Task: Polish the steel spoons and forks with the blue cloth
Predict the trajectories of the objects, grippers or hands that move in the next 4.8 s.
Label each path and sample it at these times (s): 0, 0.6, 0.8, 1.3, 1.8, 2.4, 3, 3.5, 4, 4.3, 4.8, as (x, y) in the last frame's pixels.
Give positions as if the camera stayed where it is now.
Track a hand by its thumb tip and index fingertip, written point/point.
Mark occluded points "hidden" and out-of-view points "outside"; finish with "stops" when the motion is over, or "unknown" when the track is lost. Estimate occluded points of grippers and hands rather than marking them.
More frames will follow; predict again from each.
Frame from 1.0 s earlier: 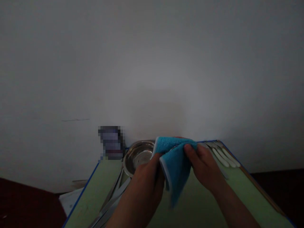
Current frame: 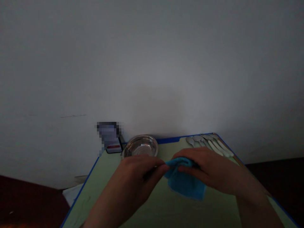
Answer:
blue cloth: (184, 180) (192, 182) (188, 177) (180, 143) (180, 163) (181, 197) (202, 200) (198, 206) (194, 194) (194, 184) (189, 169)
steel spoon: (164, 165) (166, 164) (163, 159) hidden hidden (154, 167) (167, 173) (169, 175) (168, 165) (167, 160) (164, 156)
left hand: (167, 169)/(166, 173) (164, 166)/(161, 170) (159, 161)/(160, 165) (171, 159)/(171, 168) (177, 168)/(178, 173) (151, 146)/(147, 164) (123, 140)/(163, 129) (159, 146)/(177, 135) (170, 161)/(160, 173) (151, 153)/(151, 161) (155, 160)/(149, 170)
right hand: (179, 169)/(172, 163) (176, 171)/(181, 169) (176, 156)/(179, 158) (190, 128)/(186, 131) unknown

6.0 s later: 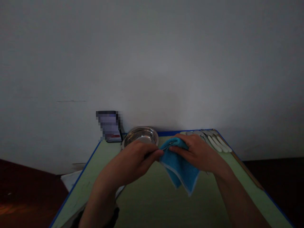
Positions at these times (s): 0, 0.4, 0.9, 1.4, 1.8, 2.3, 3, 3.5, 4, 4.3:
blue cloth: (181, 164) (178, 166) (188, 174) (182, 168) (183, 166) (185, 167) (183, 172) (179, 159) (174, 154) (174, 158)
steel spoon: (163, 149) (162, 151) (161, 154) (163, 151) (159, 148) (160, 150) (160, 153) (160, 149) (155, 144) (153, 143)
left hand: (163, 154)/(155, 165) (162, 154)/(154, 165) (162, 159)/(158, 167) (165, 156)/(157, 166) (153, 153)/(146, 161) (155, 152)/(148, 162) (155, 153)/(147, 163) (155, 152)/(149, 161) (151, 147)/(149, 156) (149, 145)/(147, 155)
right hand: (170, 148)/(174, 150) (169, 146)/(175, 152) (180, 159)/(171, 154) (171, 155)/(169, 149) (175, 149)/(175, 148) (173, 153)/(176, 150) (175, 158)/(171, 155) (173, 149)/(179, 148) (175, 136)/(172, 138) (173, 139)/(169, 139)

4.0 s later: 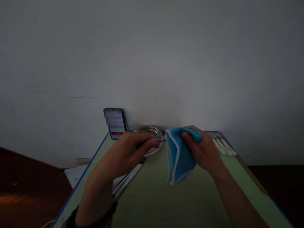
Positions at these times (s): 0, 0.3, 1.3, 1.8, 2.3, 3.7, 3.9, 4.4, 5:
blue cloth: (181, 152) (180, 156) (184, 173) (184, 172) (193, 167) (190, 168) (187, 153) (184, 159) (186, 172)
steel spoon: (162, 141) (160, 140) (158, 147) (163, 148) (173, 144) (169, 147) (169, 141) (164, 142) (163, 145)
left hand: (159, 143)/(155, 152) (156, 142)/(154, 152) (151, 147)/(144, 158) (159, 147)/(151, 158) (172, 141)/(170, 139) (169, 147)/(157, 160) (170, 143)/(162, 156) (166, 144)/(158, 156) (163, 150)/(154, 161)
right hand: (182, 134)/(179, 136) (180, 137)/(175, 137) (182, 158)/(168, 140) (175, 153)/(168, 149) (179, 150)/(180, 146) (181, 145)/(177, 146) (187, 132)/(182, 131) (181, 144)/(174, 137) (175, 151)/(172, 151)

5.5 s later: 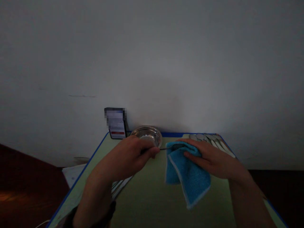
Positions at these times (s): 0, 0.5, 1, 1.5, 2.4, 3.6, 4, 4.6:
blue cloth: (187, 171) (183, 168) (181, 167) (180, 165) (177, 160) (177, 162) (177, 163) (184, 176)
steel spoon: (162, 149) (167, 151) (162, 151) (160, 141) (165, 143) (164, 145) (163, 146) (162, 155)
left hand: (158, 150)/(153, 159) (164, 153)/(155, 162) (160, 152)/(155, 162) (152, 146)/(147, 157) (165, 148)/(160, 157) (162, 148)/(158, 156) (160, 148)/(156, 156) (159, 155)/(154, 165)
right hand: (185, 154)/(174, 142) (176, 153)/(174, 150) (181, 151)/(170, 145) (179, 153)/(175, 150) (177, 141)/(173, 139) (175, 142)/(171, 141) (175, 144)/(170, 141) (176, 159)/(169, 157)

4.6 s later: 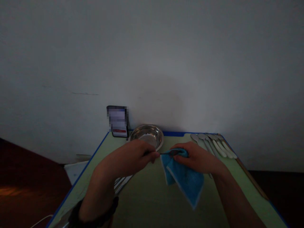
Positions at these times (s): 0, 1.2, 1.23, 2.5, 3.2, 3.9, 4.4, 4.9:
blue cloth: (184, 175) (189, 174) (189, 174) (181, 158) (188, 162) stops
steel spoon: (162, 154) (165, 153) (165, 153) (165, 144) (169, 144) (168, 148) (169, 145) (169, 148)
left hand: (160, 154)/(154, 163) (163, 153)/(155, 163) (164, 153)/(155, 163) (167, 147)/(160, 151) (170, 149)/(171, 148) (163, 151)/(165, 150) (168, 147)/(164, 153) (168, 151)/(162, 157)
right hand: (176, 158)/(169, 156) (180, 156)/(173, 154) (180, 156)/(173, 154) (177, 147)/(174, 141) (181, 146)/(178, 141) (180, 155)/(176, 146) (180, 149)/(177, 142) (177, 152)/(178, 145)

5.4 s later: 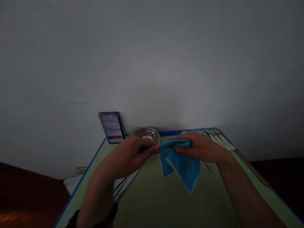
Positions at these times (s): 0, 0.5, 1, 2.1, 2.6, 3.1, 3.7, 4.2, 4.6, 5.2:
blue cloth: (181, 162) (183, 169) (180, 160) (184, 158) (185, 155) (182, 159) (179, 154) (176, 144) (179, 157) (180, 149)
steel spoon: (161, 147) (162, 152) (162, 150) (163, 145) (161, 141) (161, 144) (159, 141) (161, 137) (158, 142) (160, 128)
left hand: (159, 150)/(152, 160) (158, 152)/(151, 163) (168, 156)/(162, 147) (160, 147)/(156, 149) (156, 143)/(156, 143) (161, 148)/(155, 148) (157, 144)/(157, 144) (160, 140)/(151, 148) (160, 141)/(152, 150) (157, 132)/(151, 130)
right hand: (176, 152)/(166, 146) (169, 155)/(175, 155) (172, 151)/(169, 145) (178, 148)/(176, 146) (179, 144)/(178, 145) (175, 147)/(177, 147) (174, 141)/(176, 143) (173, 135)/(176, 137) (172, 141)/(175, 144) (176, 132)/(180, 138)

